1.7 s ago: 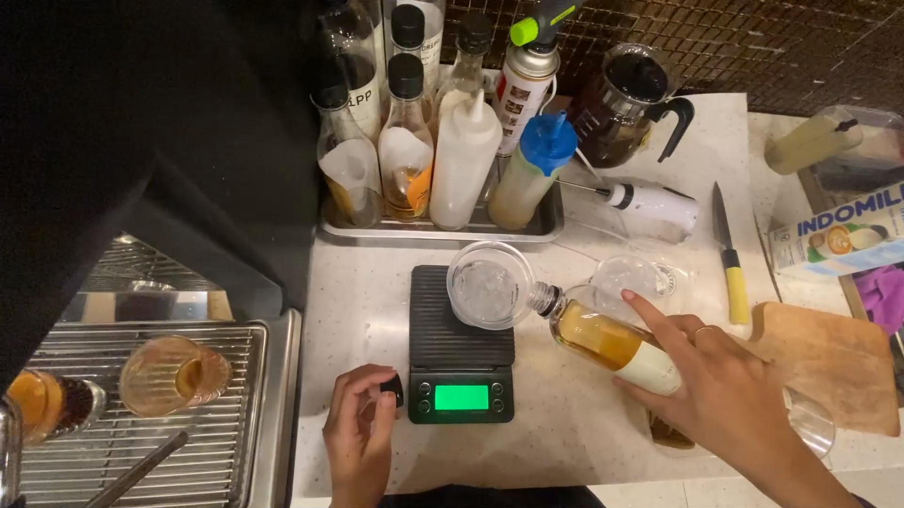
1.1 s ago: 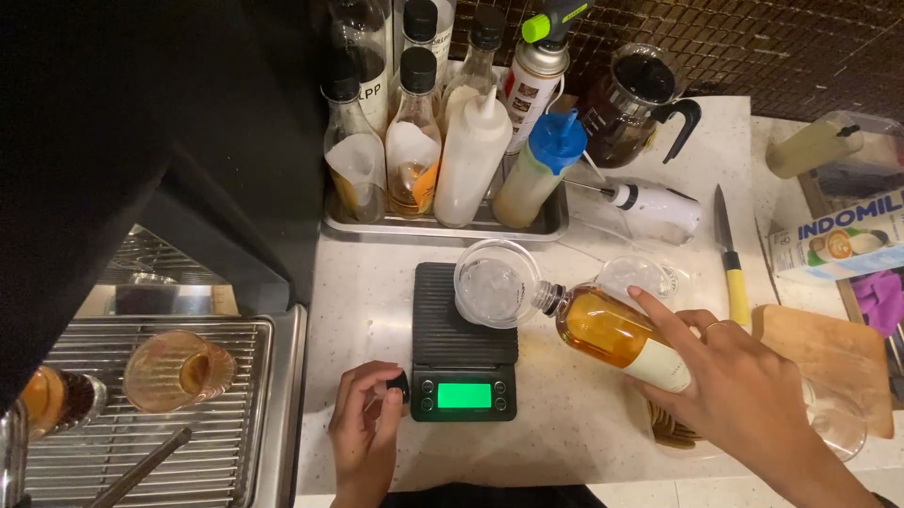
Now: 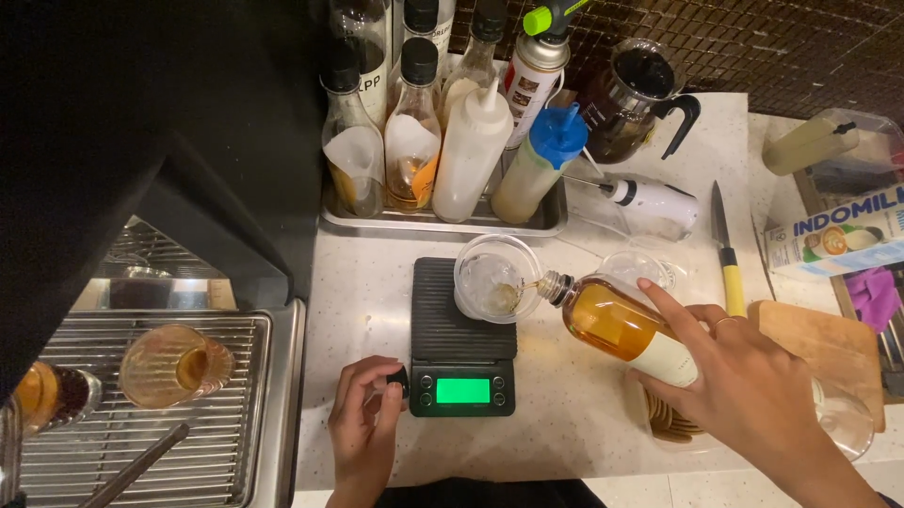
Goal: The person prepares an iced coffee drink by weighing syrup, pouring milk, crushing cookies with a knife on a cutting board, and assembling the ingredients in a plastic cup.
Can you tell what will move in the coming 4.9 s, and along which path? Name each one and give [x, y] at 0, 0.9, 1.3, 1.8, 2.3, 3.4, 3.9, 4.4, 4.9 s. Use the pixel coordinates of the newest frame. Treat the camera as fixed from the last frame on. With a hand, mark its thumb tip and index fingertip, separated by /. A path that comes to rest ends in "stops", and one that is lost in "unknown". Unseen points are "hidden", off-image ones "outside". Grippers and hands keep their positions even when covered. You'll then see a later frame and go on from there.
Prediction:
clear bottle of amber syrup with white label: [630, 332] [628, 332] [619, 342] [619, 338] [619, 335] [624, 381] [688, 372] [698, 377] [708, 380]
black bottle cap: [397, 380] [396, 379] [396, 379] [395, 379] [394, 379] [650, 359] [719, 355] [691, 344] [712, 356]
left hand: [393, 386]/[400, 370] [404, 394]/[398, 369] [403, 394]/[398, 370] [401, 393]/[395, 369] [403, 393]/[395, 369] [643, 378]/[664, 333] [736, 399]/[713, 310] [723, 417]/[691, 294] [733, 417]/[695, 290]
right hand: [631, 379]/[645, 282] [622, 388]/[647, 280] [616, 391]/[636, 297] [622, 384]/[636, 287] [622, 384]/[633, 285] [583, 401]/[620, 321] [700, 403]/[710, 314] [702, 398]/[653, 304] [717, 378]/[684, 333]

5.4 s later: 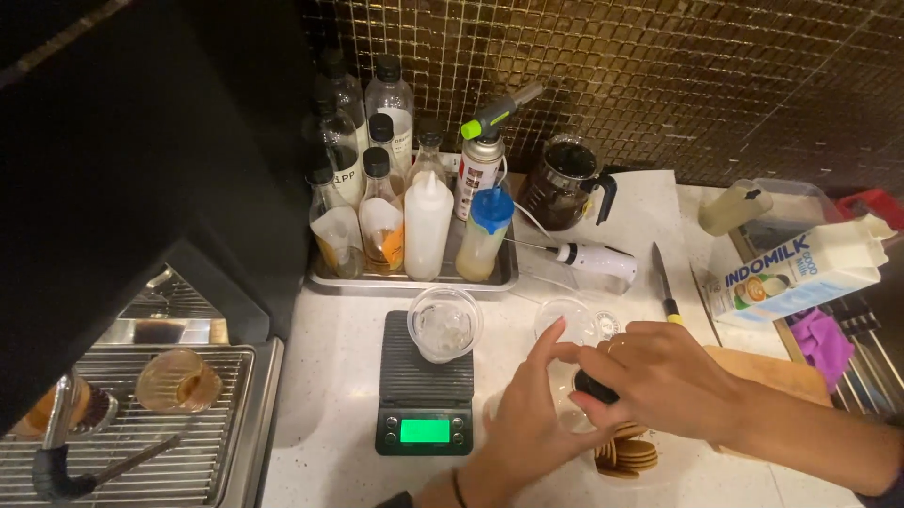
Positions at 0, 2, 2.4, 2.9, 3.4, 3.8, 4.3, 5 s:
clear bottle of amber syrup with white label: [568, 398] [439, 104] stops
black bottle cap: [596, 387] [438, 68] [438, 68] [438, 68] [438, 68] [438, 68] [438, 68] hidden
white squeeze bottle: [427, 226] [427, 226] [453, 188] [527, 264] [552, 213] [575, 217] [599, 234] [470, 183]
left hand: [617, 424]/[556, 323] [461, 443]/[468, 422] [460, 469]/[463, 450] [466, 486]/[463, 462] [472, 491]/[463, 460] [470, 494]/[462, 461] [472, 492]/[462, 462] [457, 473]/[461, 460]
right hand: [573, 385]/[568, 354] [456, 225]/[465, 157] [457, 201]/[476, 136] [523, 308]/[506, 223] [484, 263]/[461, 260] [510, 249]/[491, 256] [544, 265]/[512, 246] [458, 187]/[490, 125]

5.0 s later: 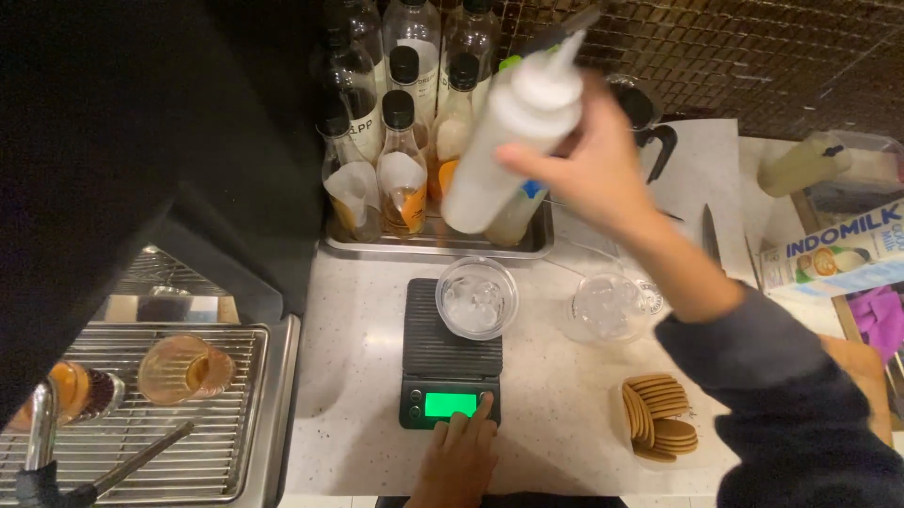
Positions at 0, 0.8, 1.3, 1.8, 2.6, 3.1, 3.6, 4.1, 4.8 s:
white squeeze bottle: [511, 145] [454, 210] stops
knife with yellow and black handle: [710, 243] [710, 243] [710, 243] [727, 272] outside outside outside outside [860, 433]
wooden cutting board: [855, 378] [855, 378] [855, 378] [855, 378] [855, 378] [805, 380] [859, 400] stops
round brown cookie: hidden hidden hidden hidden [773, 405] [807, 375] [861, 398] stops
left hand: [481, 450]/[485, 439] [528, 478]/[534, 443] [642, 412]/[646, 406] [647, 420]/[650, 416] [771, 418]/[762, 408] [795, 383]/[755, 330] [851, 418]/[856, 378] [854, 413]/[838, 377] [850, 410]/[835, 382]
right hand: [501, 154]/[544, 73] [779, 320]/[779, 302] [708, 405]/[696, 383] [712, 288]/[723, 264] outside/[902, 419] [872, 454]/[868, 425] [878, 466]/[875, 427] [869, 469]/[863, 428] [829, 473]/[844, 465]

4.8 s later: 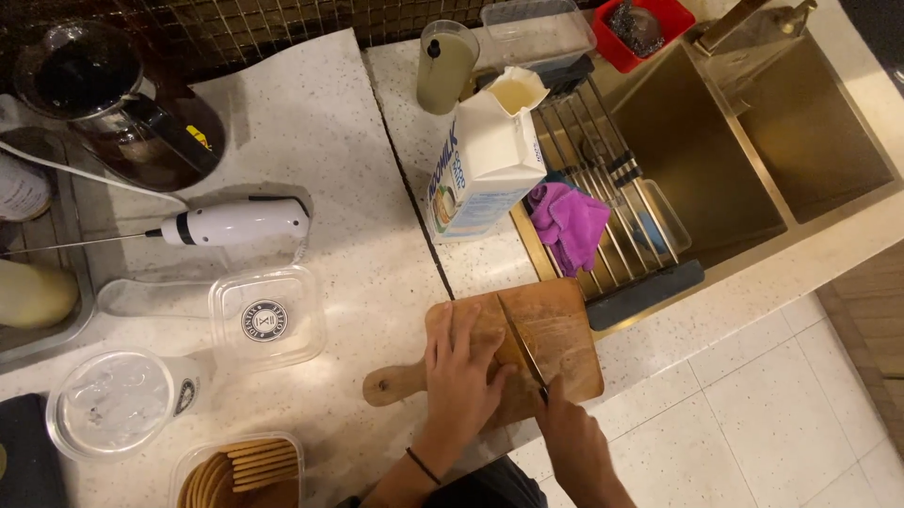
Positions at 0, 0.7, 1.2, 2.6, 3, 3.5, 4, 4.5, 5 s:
knife with yellow and black handle: [537, 378] [533, 384] [568, 387] [553, 368] [538, 360] [532, 339] [535, 345] [528, 343] [526, 342]
left hand: [515, 365]/[500, 338] [511, 368]/[491, 341] [494, 386]/[487, 339] [525, 367]/[511, 328] [511, 356]/[507, 320] [513, 352]/[505, 316] [515, 352]/[503, 328] [501, 344]/[501, 334] [504, 349]/[503, 340]
right hand: [535, 416]/[551, 399] [530, 408]/[548, 397] [567, 408]/[586, 412] [551, 385]/[562, 384] [534, 389]/[556, 364] [531, 360]/[549, 335] [530, 367]/[551, 350] [532, 372]/[542, 347] [524, 366]/[543, 349]

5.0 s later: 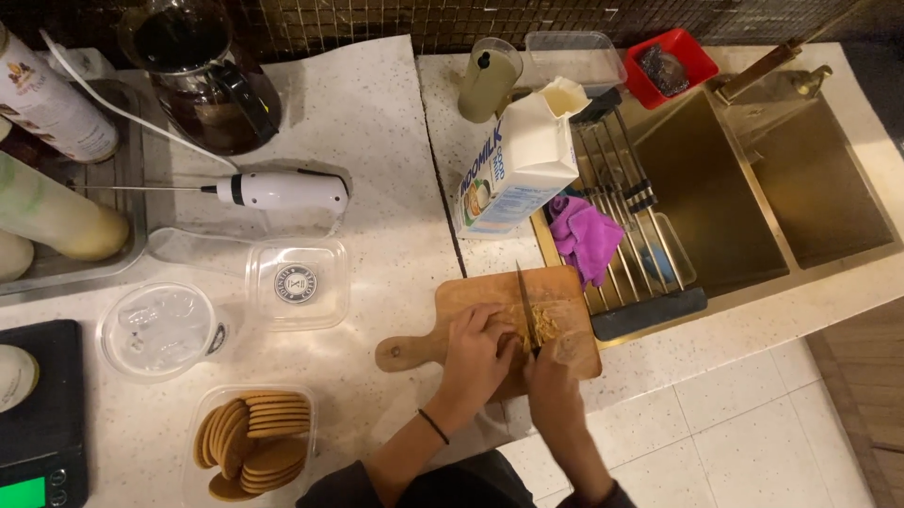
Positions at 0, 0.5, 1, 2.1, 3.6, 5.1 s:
clear plastic cup with ice: [14, 377] [14, 377] [14, 377] hidden outside [516, 258]
knife with yellow and black handle: [533, 339] [530, 338] [535, 339] [546, 347] [570, 359] [542, 409]
round brown cookie: [525, 330] [525, 330] [528, 332] [535, 337] [471, 352] [472, 362]
left hand: [513, 340]/[512, 332] [513, 338]/[514, 337] [511, 332]/[514, 322] [525, 325]/[529, 318] outside [503, 345]/[472, 301]
right hand: [528, 362]/[547, 349] [523, 362]/[541, 352] [530, 358]/[546, 350] [539, 367]/[557, 363] [550, 371]/[558, 368] [548, 436]/[559, 405]

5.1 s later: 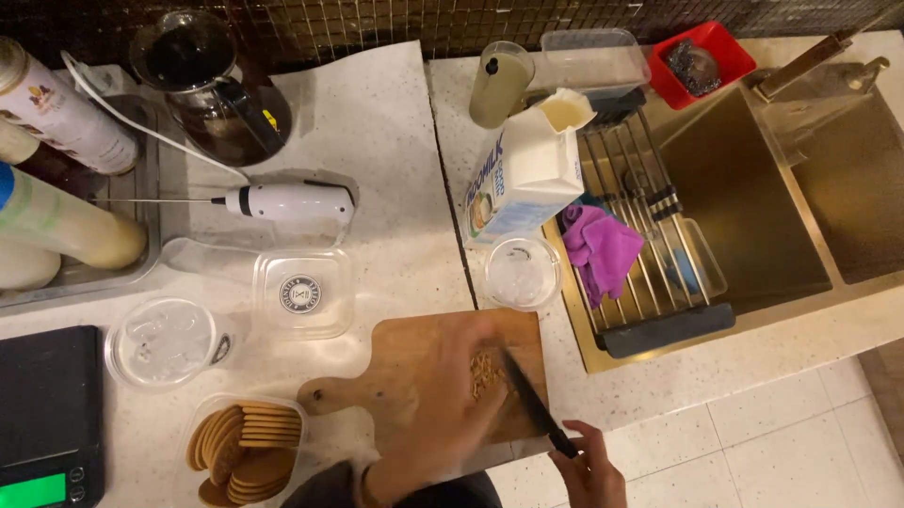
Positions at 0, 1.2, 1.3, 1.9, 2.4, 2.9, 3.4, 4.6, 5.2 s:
knife with yellow and black handle: [551, 426] [572, 354] [577, 353] [543, 431] [499, 432] [556, 359] [599, 404] [544, 429] [483, 441]
left hand: [501, 368]/[475, 316] [560, 360]/[565, 305] [548, 334]/[550, 283] [481, 428]/[456, 369] [482, 401]/[466, 354] [532, 394]/[550, 350] [503, 333]/[499, 277] [455, 382]/[438, 331] [472, 410]/[452, 359]
right hand: [556, 455]/[569, 423] [582, 377]/[580, 354] [591, 381]/[588, 360] [542, 458]/[555, 436] [500, 455]/[509, 435] [566, 389]/[568, 362] [610, 439]/[608, 411] [550, 458]/[559, 434] [489, 463]/[493, 455]

